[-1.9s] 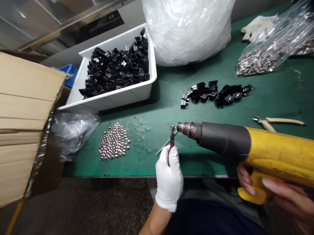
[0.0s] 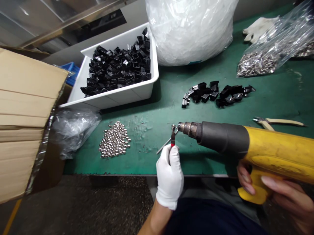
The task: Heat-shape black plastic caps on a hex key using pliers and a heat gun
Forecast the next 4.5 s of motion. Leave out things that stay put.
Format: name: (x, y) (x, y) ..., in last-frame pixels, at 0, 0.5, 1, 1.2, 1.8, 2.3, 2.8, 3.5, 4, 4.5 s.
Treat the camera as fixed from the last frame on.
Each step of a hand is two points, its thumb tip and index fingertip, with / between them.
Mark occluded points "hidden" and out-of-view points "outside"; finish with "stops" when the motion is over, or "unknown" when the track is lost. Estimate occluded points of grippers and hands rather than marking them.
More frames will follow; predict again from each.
right hand: (261, 174)/(245, 174) (263, 178)/(243, 168) (262, 177)/(244, 177) (262, 174)/(246, 174) (260, 175)/(243, 175) (259, 174)/(243, 172) (259, 174)/(242, 174) (261, 175)/(243, 175) stops

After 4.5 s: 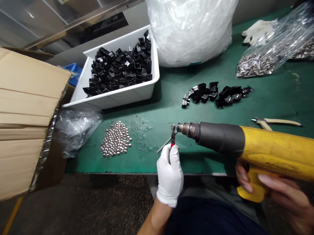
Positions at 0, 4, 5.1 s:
red and black handled pliers: (173, 142) (176, 175) (181, 177)
yellow heat gun: (250, 146) hidden (199, 140)
cream-handled cutters: (267, 123) (223, 153) (181, 158)
small metal sleeve: (174, 127) (173, 159) (180, 161)
left hand: (173, 149)/(178, 150) (172, 174)/(186, 183) (176, 174)/(191, 184)
right hand: (258, 172)/(242, 174) (213, 154)/(212, 149) (173, 158)/(183, 169)

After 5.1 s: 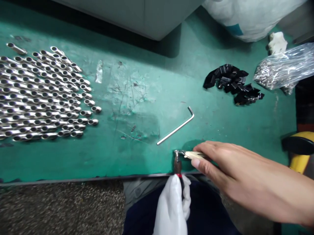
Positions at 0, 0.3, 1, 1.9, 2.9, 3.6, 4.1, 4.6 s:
red and black handled pliers: (179, 174) (179, 174) (179, 174) (178, 174) (177, 175) (162, 177) stops
cream-handled cutters: (193, 155) (193, 155) (192, 155) (190, 153) (190, 153) (190, 153) (188, 160) (184, 160)
small metal sleeve: (176, 154) (176, 153) (177, 153) (176, 153) (174, 153) (164, 153) (165, 156) (167, 157)
left hand: (177, 174)/(186, 181) (176, 174)/(188, 181) (177, 174)/(188, 183) (177, 174)/(188, 182) (172, 172)/(191, 187) (159, 176)/(165, 205) (154, 173)/(168, 199) (156, 174)/(169, 200)
right hand: (195, 159)/(207, 174) (195, 157)/(202, 169) (195, 157)/(203, 171) (193, 159)/(204, 174) (192, 153)/(210, 169) (191, 153)/(209, 171) (191, 164)/(193, 167) (188, 164)/(193, 170)

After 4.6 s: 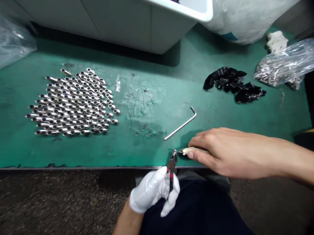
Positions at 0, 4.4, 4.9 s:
red and black handled pliers: (171, 172) outside outside
small metal sleeve: (174, 153) (44, 56) hidden
left hand: (165, 167)/(178, 191) (9, 62)/outside outside

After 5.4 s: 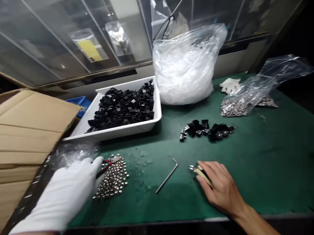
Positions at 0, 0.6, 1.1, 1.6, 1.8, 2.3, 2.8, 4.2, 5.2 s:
red and black handled pliers: (104, 166) (172, 144) (166, 143) (169, 139) (174, 136) (184, 133) hidden (171, 147) (195, 232)
cream-handled cutters: (201, 174) (221, 181) (221, 180) (220, 180) (221, 181) (223, 180) (225, 180) (227, 182) (235, 210)
black plastic cap: (183, 137) (183, 137) (178, 140) (181, 141) (183, 141) (186, 140) (187, 139) (180, 147) (206, 203)
left hand: (111, 170)/(105, 165) (172, 150)/(165, 146) (168, 147)/(160, 144) (165, 142)/(164, 137) (168, 131)/(169, 132) (180, 126)/(181, 130) (187, 125)/(186, 132) (164, 149)/(166, 145) outside
right hand: (201, 177)/(198, 164) (221, 185)/(218, 170) (220, 184)/(218, 169) (220, 184)/(218, 169) (221, 184)/(218, 170) (223, 184)/(220, 169) (224, 183)/(222, 169) (228, 185)/(222, 170) (212, 227)/(216, 201)

